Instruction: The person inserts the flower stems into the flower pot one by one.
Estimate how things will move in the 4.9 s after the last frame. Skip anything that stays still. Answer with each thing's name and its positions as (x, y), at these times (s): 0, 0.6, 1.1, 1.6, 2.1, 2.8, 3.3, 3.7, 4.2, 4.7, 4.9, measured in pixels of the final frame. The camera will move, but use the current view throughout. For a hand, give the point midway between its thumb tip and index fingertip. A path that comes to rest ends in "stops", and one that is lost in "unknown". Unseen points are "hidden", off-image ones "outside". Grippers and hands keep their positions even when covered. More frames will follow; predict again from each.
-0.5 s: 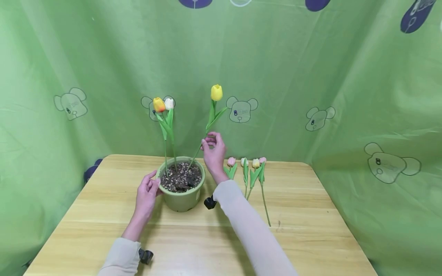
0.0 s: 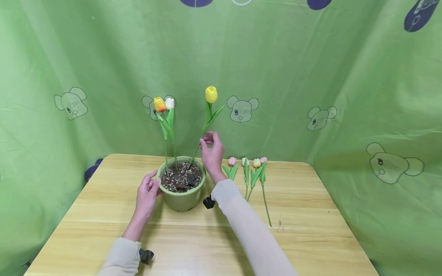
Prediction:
yellow tulip: (206, 128) (199, 129) (196, 131) (199, 130) (198, 131) (193, 130) (196, 130) (194, 130) (198, 132) (195, 131) (193, 131)
right hand: (213, 137) (208, 138) (203, 141) (201, 144) (205, 143) (203, 144) stops

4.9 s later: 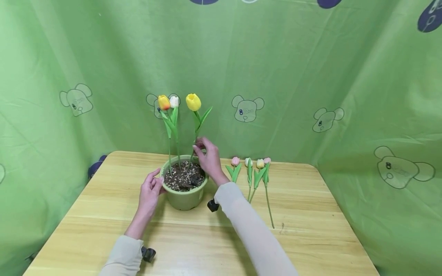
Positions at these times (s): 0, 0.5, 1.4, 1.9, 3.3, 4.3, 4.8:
right hand: (205, 145) (203, 149) (201, 154) (200, 156) (203, 152) (245, 156) (277, 176)

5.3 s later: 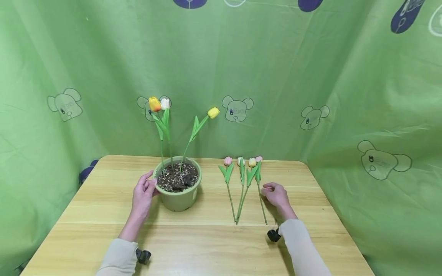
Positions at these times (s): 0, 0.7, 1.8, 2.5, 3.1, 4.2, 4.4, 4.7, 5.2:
pale pink tulip: (259, 188) (258, 188) (260, 186) (259, 176) (250, 161) (222, 136) (218, 136) (215, 136) (210, 137)
right hand: (273, 188) (268, 192) (271, 188) (268, 179) (256, 167) (223, 146) (220, 147) (217, 149) (213, 150)

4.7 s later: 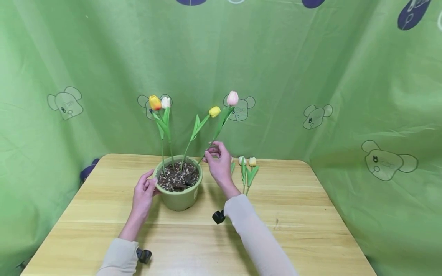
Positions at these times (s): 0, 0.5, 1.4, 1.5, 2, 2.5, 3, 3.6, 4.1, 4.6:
pale pink tulip: (216, 136) (211, 136) (205, 137) (204, 137) (203, 137) (202, 139) (200, 140) (202, 141) (209, 141) (209, 142)
right hand: (218, 148) (214, 149) (208, 152) (207, 152) (207, 154) (206, 157) (205, 158) (205, 158) (212, 156) (224, 160)

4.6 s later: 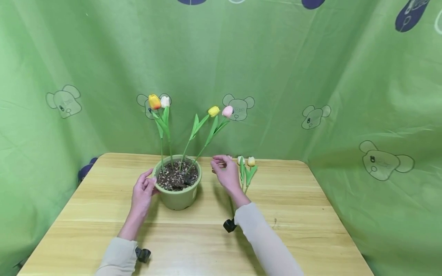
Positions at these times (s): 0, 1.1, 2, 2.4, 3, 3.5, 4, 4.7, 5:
cream tulip: (247, 187) (247, 187) (247, 188) (247, 188) (247, 188) (249, 187) (251, 185) (252, 179) (250, 177)
right hand: (223, 159) (263, 182) (257, 188) (258, 189) (257, 191) (258, 191) (260, 188) (261, 180) (260, 178)

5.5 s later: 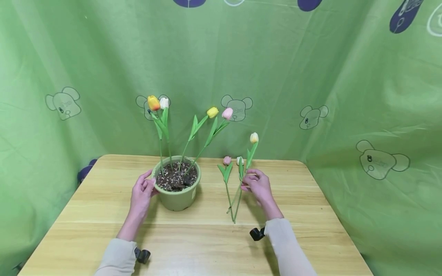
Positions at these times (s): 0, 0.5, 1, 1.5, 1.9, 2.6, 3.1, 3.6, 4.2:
cream tulip: (246, 170) (236, 160) (225, 147) (217, 142) (218, 139) (203, 137) (197, 138) (191, 139) (186, 140)
right hand: (254, 174) (243, 166) (231, 155) (224, 150) (222, 146) (209, 143) (204, 145) (198, 147) (192, 151)

